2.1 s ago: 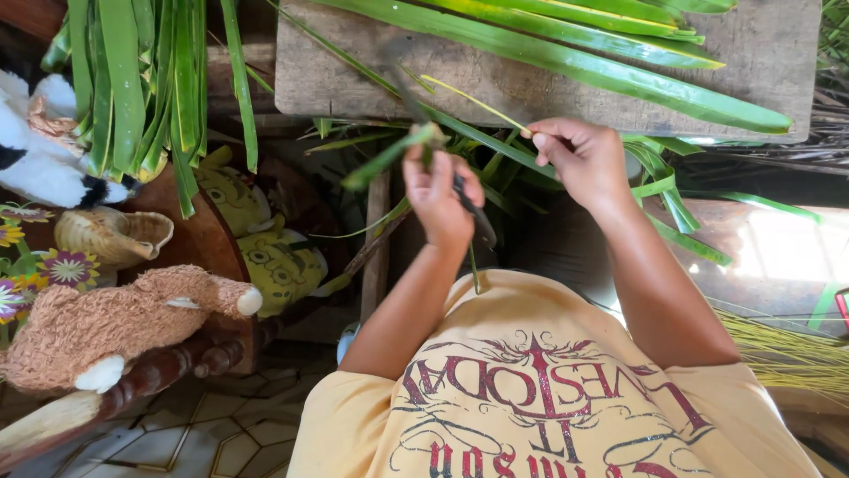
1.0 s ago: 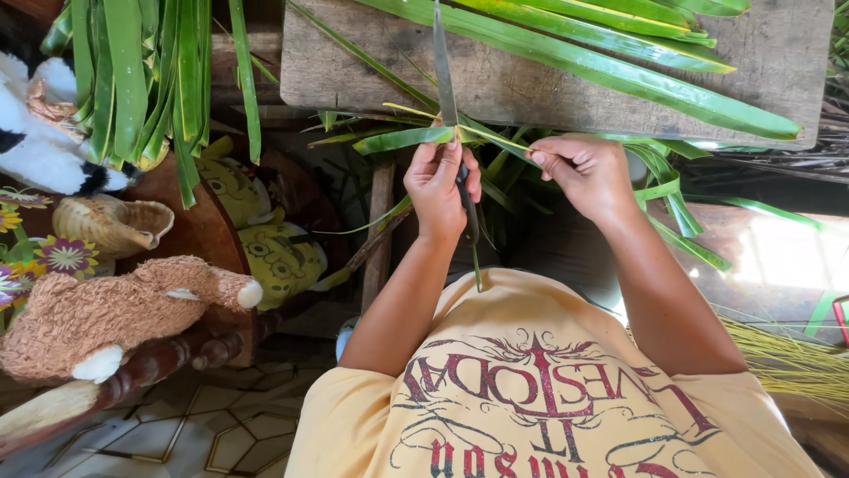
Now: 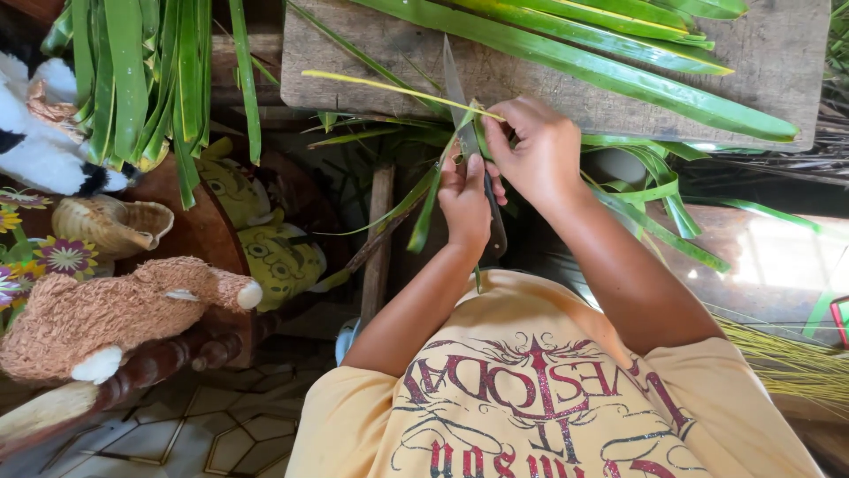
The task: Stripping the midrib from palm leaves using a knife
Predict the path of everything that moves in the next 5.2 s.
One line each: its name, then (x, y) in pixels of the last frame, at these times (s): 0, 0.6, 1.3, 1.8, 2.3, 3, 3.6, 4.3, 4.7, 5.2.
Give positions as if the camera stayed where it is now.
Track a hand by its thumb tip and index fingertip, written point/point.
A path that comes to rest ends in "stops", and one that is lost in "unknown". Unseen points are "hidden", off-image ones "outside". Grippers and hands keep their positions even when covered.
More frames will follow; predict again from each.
black-handled knife: (470, 143) (514, 166) (517, 144) (496, 131) (445, 118) (523, 143) (512, 137) (498, 130) (530, 155) (465, 127)
thin yellow palm midrib: (484, 114) (474, 120) (533, 131) (530, 142) (543, 151) (541, 152) (544, 147) (541, 147) (540, 150) (545, 157)
left hand: (474, 157)/(468, 140) (495, 160)/(491, 147) (516, 165)/(504, 115) (493, 151)/(481, 110) (447, 128)/(434, 95) (516, 166)/(504, 116) (508, 155)/(505, 124) (498, 151)/(493, 124) (527, 167)/(527, 139) (468, 131)/(460, 100)
right hand: (488, 118)/(486, 118) (485, 120)/(479, 98) (526, 114)/(524, 131) (526, 133)/(521, 135) (544, 144)/(538, 145) (544, 149)/(540, 146) (551, 151)/(549, 150) (551, 149)/(547, 149) (545, 151)/(544, 153) (550, 160)/(551, 157)

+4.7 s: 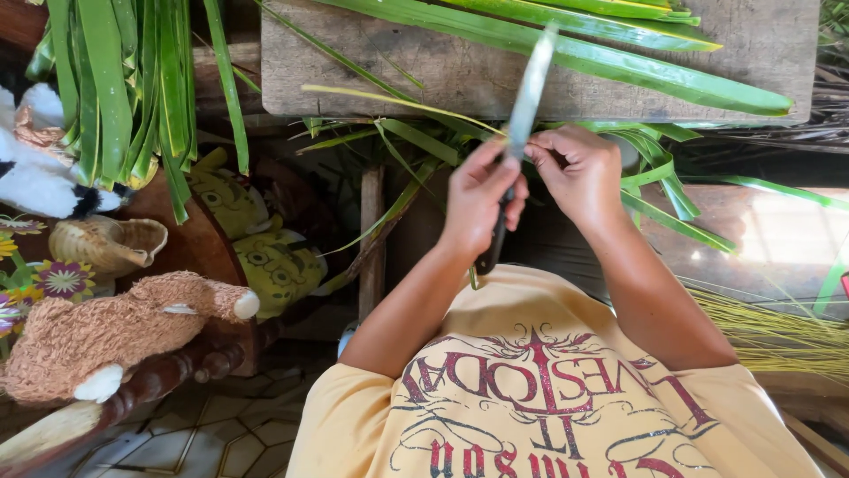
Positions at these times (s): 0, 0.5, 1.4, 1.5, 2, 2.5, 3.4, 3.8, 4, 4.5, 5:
black-handled knife: (515, 149) (446, 126) (448, 126) (431, 117) (456, 119) (553, 157) (643, 225) (676, 249) (674, 263) (659, 239) (601, 164)
thin yellow palm midrib: (524, 143) (529, 151) (541, 146) (545, 142) (581, 155) (645, 198) (680, 257) (710, 282) (725, 299) (651, 298) hidden
left hand: (512, 162)/(510, 133) (449, 130)/(439, 99) (450, 133)/(445, 113) (438, 133)/(431, 113) (458, 132)/(458, 122) (558, 171)/(556, 147) (635, 237)/(645, 217) (673, 266)/(673, 252) (670, 277)/(670, 268) (657, 259)/(652, 240) (608, 190)/(599, 173)
right hand: (529, 144)/(527, 146) (535, 153)/(534, 150) (552, 146)/(549, 148) (555, 146)/(551, 148) (589, 160)/(589, 162) (663, 202)/(661, 203) (685, 263)/(680, 256) (715, 279)/(704, 284) (734, 299)/(722, 310) (636, 302)/(628, 301) (663, 205)/(658, 188)

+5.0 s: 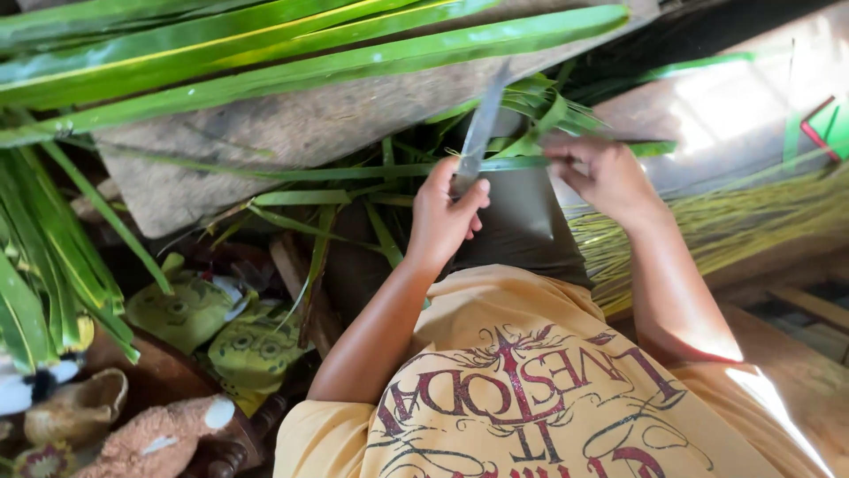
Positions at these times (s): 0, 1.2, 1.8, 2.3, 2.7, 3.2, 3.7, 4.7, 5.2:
black-handled knife: (470, 162) (388, 186) (309, 183) (325, 187) (284, 189) (320, 182) (294, 196) (300, 188) (255, 207)
long green palm leaf with midrib: (305, 74) (322, 110) (330, 119) (339, 115) (350, 133) (359, 125) (373, 127) stops
left hand: (484, 188)/(476, 169) (393, 210)/(376, 178) (323, 214)/(298, 191) (338, 208)/(311, 188) (299, 209)/(275, 192) (332, 203)/(310, 182) (308, 206)/(290, 195) (315, 205)/(297, 194) (271, 217)/(255, 212)
right hand: (554, 170)/(543, 155) (390, 184)/(386, 192) (366, 196)/(369, 202) (347, 191)/(342, 191) (403, 185)/(400, 192) (357, 171)/(353, 170) (370, 158)/(373, 160) (344, 175)/(343, 174) (316, 198)/(309, 191)

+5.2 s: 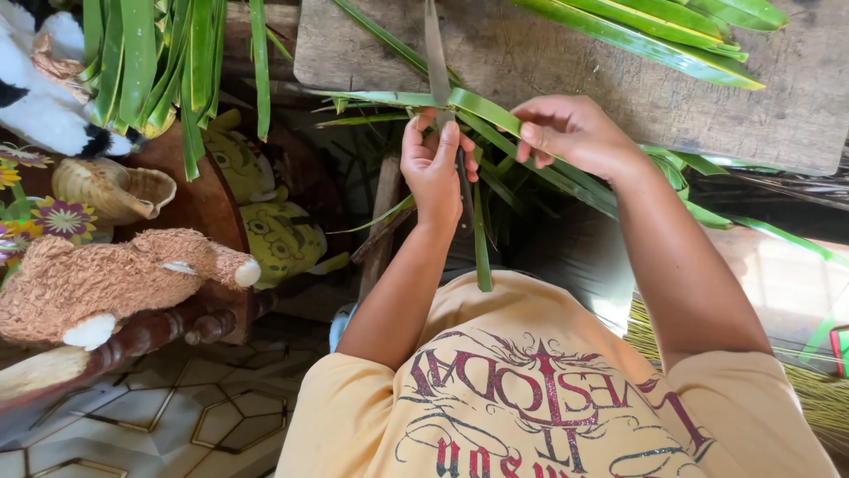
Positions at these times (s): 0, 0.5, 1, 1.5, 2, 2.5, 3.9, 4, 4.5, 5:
black-handled knife: (443, 109) (477, 121) (488, 127) (448, 110) (467, 121) (445, 117) (466, 113) (486, 117) (409, 98) (475, 110)
long green palm leaf with midrib: (497, 117) (496, 103) (479, 103) (471, 106) (450, 107) (477, 102) (497, 134) (499, 126) (523, 115) (536, 143)
left hand: (451, 126)/(438, 113) (482, 143)/(469, 113) (489, 145)/(478, 104) (451, 131)/(436, 95) (469, 146)/(455, 112) (450, 135)/(418, 94) (471, 130)/(454, 100) (486, 140)/(473, 109) (418, 108)/(393, 76) (478, 122)/(462, 86)
right hand: (520, 134)/(508, 125) (512, 108)/(513, 114) (513, 137)/(508, 132) (512, 141)/(502, 129) (470, 120)/(479, 119) (489, 103)/(481, 99) (524, 156)/(515, 144) (519, 145)/(508, 126) (543, 135)/(527, 115) (549, 160)/(546, 136)

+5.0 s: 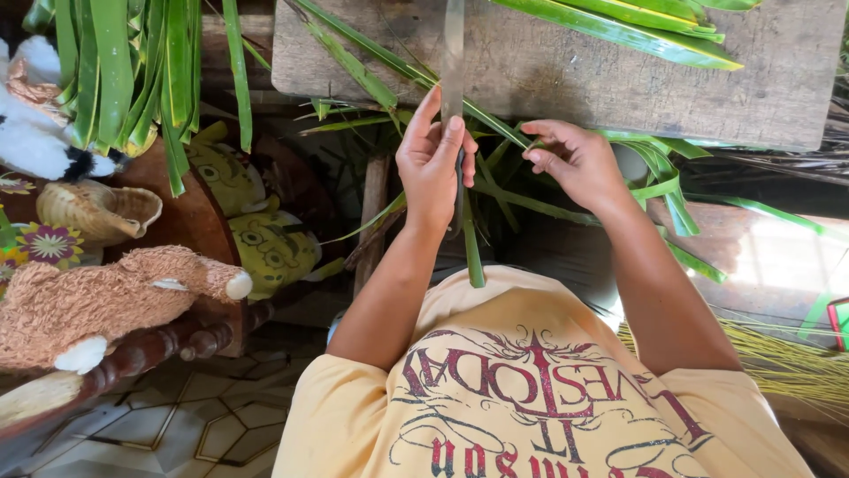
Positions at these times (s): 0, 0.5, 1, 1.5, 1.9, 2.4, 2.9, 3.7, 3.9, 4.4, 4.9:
black-handled knife: (452, 109) (452, 110) (511, 148) (517, 145) (459, 114) (472, 120) (417, 96) (527, 156) (536, 170) (515, 149) (494, 123)
long green palm leaf with midrib: (517, 138) (511, 133) (499, 103) (513, 118) (480, 129) (489, 125) (483, 133) (518, 106) (524, 109) (510, 115) (494, 116)
left hand: (456, 121)/(438, 86) (455, 122)/(441, 89) (509, 157)/(501, 119) (514, 158)/(510, 127) (461, 130)/(446, 103) (475, 139)/(459, 109) (426, 114)/(402, 85) (526, 170)/(517, 125) (537, 177)/(529, 131) (516, 163)/(511, 132) (495, 146)/(484, 116)
right hand: (531, 154)/(527, 131) (536, 162)/(533, 162) (532, 150)/(532, 155) (524, 138)/(527, 149) (516, 153)/(517, 152) (508, 148)/(495, 130) (557, 173)/(506, 125) (539, 157)/(534, 159) (533, 149)/(537, 145) (529, 154)/(526, 169) (526, 148)/(506, 135)

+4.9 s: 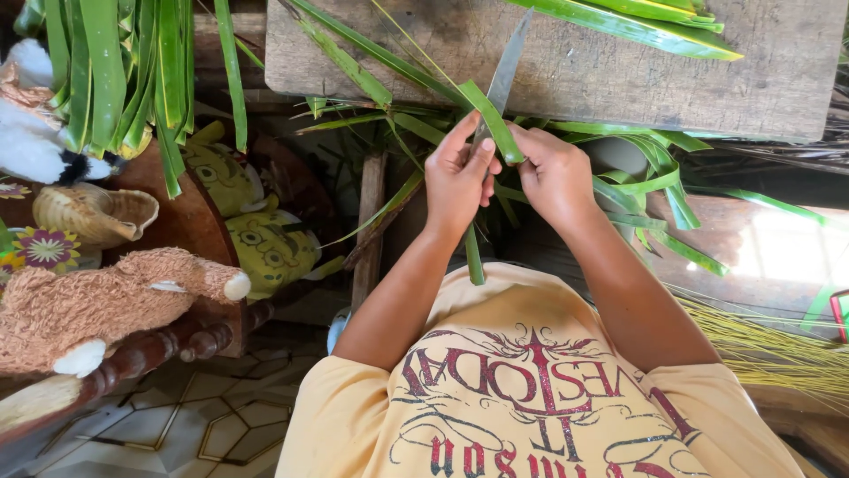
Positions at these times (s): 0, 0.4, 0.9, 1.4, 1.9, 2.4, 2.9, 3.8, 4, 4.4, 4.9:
black-handled knife: (488, 119) (479, 123) (519, 151) (513, 157) (448, 110) (547, 190) (499, 141) (513, 149) (499, 138) (474, 122) (423, 115)
long green palm leaf with midrib: (488, 113) (500, 120) (504, 106) (500, 116) (476, 131) (557, 128) (511, 133) (495, 115) (491, 109) (493, 106) (479, 131)
left hand: (489, 143)/(478, 113) (480, 140)/(460, 97) (516, 167)/(508, 127) (515, 160)/(510, 134) (451, 127)/(438, 100) (521, 211)/(538, 175) (498, 160)/(494, 125) (510, 164)/(509, 126) (494, 151)/(491, 116) (477, 136)/(468, 100) (427, 113)/(359, 70)
right hand: (520, 145)/(501, 132) (525, 140)/(510, 122) (533, 145)/(531, 143) (524, 149)/(530, 156) (515, 158)/(513, 159) (555, 109)/(557, 100) (537, 127)/(535, 138) (537, 139)/(529, 157) (539, 141)/(527, 144) (527, 140)/(511, 138) (547, 161)/(534, 165)

